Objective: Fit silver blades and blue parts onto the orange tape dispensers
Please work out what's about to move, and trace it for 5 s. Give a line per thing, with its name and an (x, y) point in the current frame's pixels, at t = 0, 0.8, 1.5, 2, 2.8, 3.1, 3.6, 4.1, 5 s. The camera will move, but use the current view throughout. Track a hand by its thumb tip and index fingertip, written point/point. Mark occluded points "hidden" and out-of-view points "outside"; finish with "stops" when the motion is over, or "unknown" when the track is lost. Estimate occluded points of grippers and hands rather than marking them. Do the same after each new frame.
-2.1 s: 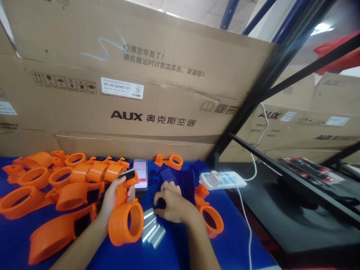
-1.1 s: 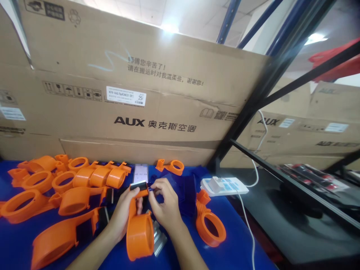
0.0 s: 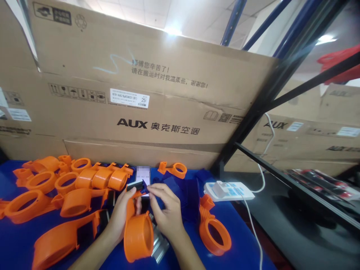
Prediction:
orange tape dispenser: (138, 229) (136, 236) (142, 234) (136, 222) (138, 218) (145, 207) (142, 208) (143, 206) (132, 194)
small blue plastic part: (145, 185) (147, 195) (146, 200) (130, 184) (126, 186) (129, 189) (130, 190) hidden hidden
blue plastic guard: hidden hidden hidden (171, 184) (155, 183) (152, 190) (153, 194) (154, 194) (150, 200)
left hand: (137, 187)/(138, 199) (145, 200)/(148, 189) (151, 202)/(149, 183) (132, 186)/(147, 186) (131, 184)/(143, 180) (133, 187)/(133, 176) (136, 187)/(133, 178) (140, 193)/(132, 178) (141, 196)/(134, 177)
right hand: (152, 194)/(146, 191) (149, 195)/(151, 187) (151, 194)/(157, 191) (170, 181)/(171, 176) (162, 187)/(162, 185) (153, 196)/(149, 183) (148, 199)/(148, 180) (149, 199)/(148, 180) (143, 209)/(145, 186)

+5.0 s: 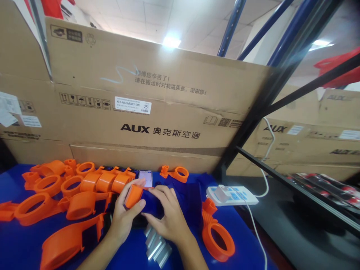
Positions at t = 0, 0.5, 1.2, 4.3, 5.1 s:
orange tape dispenser: (136, 197) (135, 195) (148, 206) (97, 161) (97, 161)
orange tape dispenser: (71, 184) (71, 184) (71, 184) hidden (126, 264)
orange tape dispenser: (84, 168) (84, 168) (84, 168) hidden (118, 229)
blue plastic guard: (152, 203) (150, 205) (158, 192) hidden hidden
left hand: (144, 199)/(137, 181) (143, 197)/(132, 188) (153, 209)/(148, 183) unknown
right hand: (146, 212)/(148, 189) (143, 212)/(146, 192) (164, 193)/(155, 183) (169, 195)/(155, 199) (159, 199)/(150, 205)

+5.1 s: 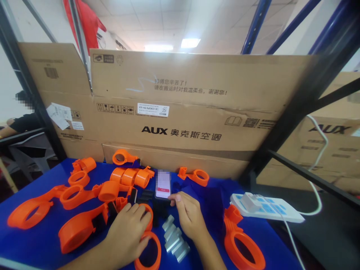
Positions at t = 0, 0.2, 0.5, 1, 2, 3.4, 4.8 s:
orange tape dispenser: (123, 157) (123, 157) (123, 157) (113, 156) hidden (107, 174) (107, 174)
orange tape dispenser: (146, 251) (146, 247) (144, 245) (143, 245) (143, 246) (162, 197) (156, 214)
orange tape dispenser: (141, 215) (141, 212) (139, 203) stops
left hand: (148, 232)/(150, 221) (150, 235)/(152, 217) (124, 179)/(125, 170) (107, 154)/(104, 148) unknown
right hand: (177, 196)/(168, 201) (159, 217)/(160, 208) (146, 260)/(150, 220) (149, 251)/(153, 220) outside/(141, 231) (180, 192)/(174, 196) (186, 184)/(184, 186)

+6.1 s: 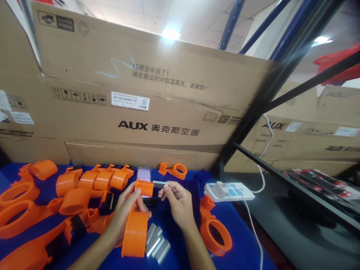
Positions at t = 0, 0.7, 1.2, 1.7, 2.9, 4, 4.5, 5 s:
orange tape dispenser: (136, 225) (135, 227) (136, 223) (133, 217) (141, 225) (139, 227) (136, 226) (146, 225)
silver blade: (160, 183) (159, 184) (159, 188) (170, 182) (167, 190) (164, 185) (163, 186) (159, 181)
left hand: (142, 187)/(145, 189) (143, 188)/(145, 190) (140, 193)/(143, 182) (136, 187)/(136, 185) (145, 190)/(146, 185) (145, 189)/(146, 192) (144, 187)/(145, 194) (145, 190)/(145, 184)
right hand: (164, 184)/(162, 187) (165, 187)/(172, 197) (166, 192)/(176, 203) (175, 185)/(184, 200) (161, 187)/(164, 196) (163, 186)/(163, 191) (162, 188)/(160, 192) (167, 185)/(164, 181)

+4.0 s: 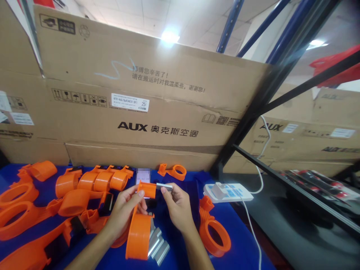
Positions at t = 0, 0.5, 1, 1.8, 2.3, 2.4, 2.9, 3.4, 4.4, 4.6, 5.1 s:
orange tape dispenser: (139, 228) (135, 227) (145, 226) (128, 216) (131, 219) (131, 220) (141, 227) (139, 228) (136, 226) stops
black blade holder: hidden hidden hidden hidden (153, 204) (157, 195) (153, 191) (146, 189) (142, 187) stops
left hand: (145, 190)/(146, 193) (144, 188)/(145, 194) (145, 190)/(145, 185) (131, 179)/(130, 189) (135, 184)/(134, 187) (135, 184)/(135, 184) (149, 198)/(148, 186) (144, 189)/(144, 189) (141, 187)/(139, 190) stops
right hand: (162, 187)/(162, 192) (161, 189)/(160, 192) (166, 185)/(164, 182) (161, 192)/(157, 187) (157, 206)/(154, 201) (160, 199)/(159, 196) (157, 197)/(153, 188) (158, 196)/(152, 188) (163, 199)/(162, 194) (163, 201)/(162, 196) (158, 191)/(160, 187)

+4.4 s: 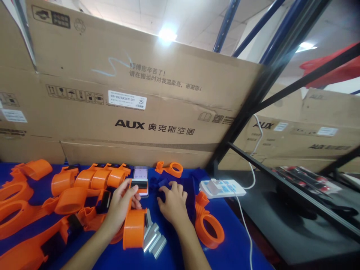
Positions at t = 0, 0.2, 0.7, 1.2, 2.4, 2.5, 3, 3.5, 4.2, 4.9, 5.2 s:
orange tape dispenser: (134, 222) (133, 222) (133, 222) (134, 220) (135, 222) (136, 222) (135, 230) (134, 231) (142, 228) (137, 217) (132, 207)
black blade holder: (139, 184) (138, 185) (137, 185) (138, 182) (135, 186) (133, 187) (134, 189) (141, 194) (151, 191) hidden hidden
small blue plastic part: hidden hidden (159, 187) (148, 183) (145, 186) (144, 186) (145, 192) (149, 199) (140, 190) (133, 182) (122, 176)
left hand: (138, 184)/(136, 187) (138, 183)/(137, 187) (137, 183)/(137, 184) (137, 182)/(136, 184) (139, 188)/(140, 183) (141, 190)/(141, 181) (145, 199)/(146, 182) (144, 207)/(144, 177) (152, 203)/(152, 182) (133, 184)/(138, 179) (124, 177)/(132, 175)
right hand: (160, 196)/(159, 190) (160, 197)/(159, 193) (155, 188)/(157, 184) (152, 195)/(149, 182) (150, 194)/(145, 183) (149, 195)/(143, 183) (152, 194)/(147, 179) (150, 197)/(144, 183) (154, 197)/(155, 177) (166, 181)/(165, 174) (170, 191)/(173, 182)

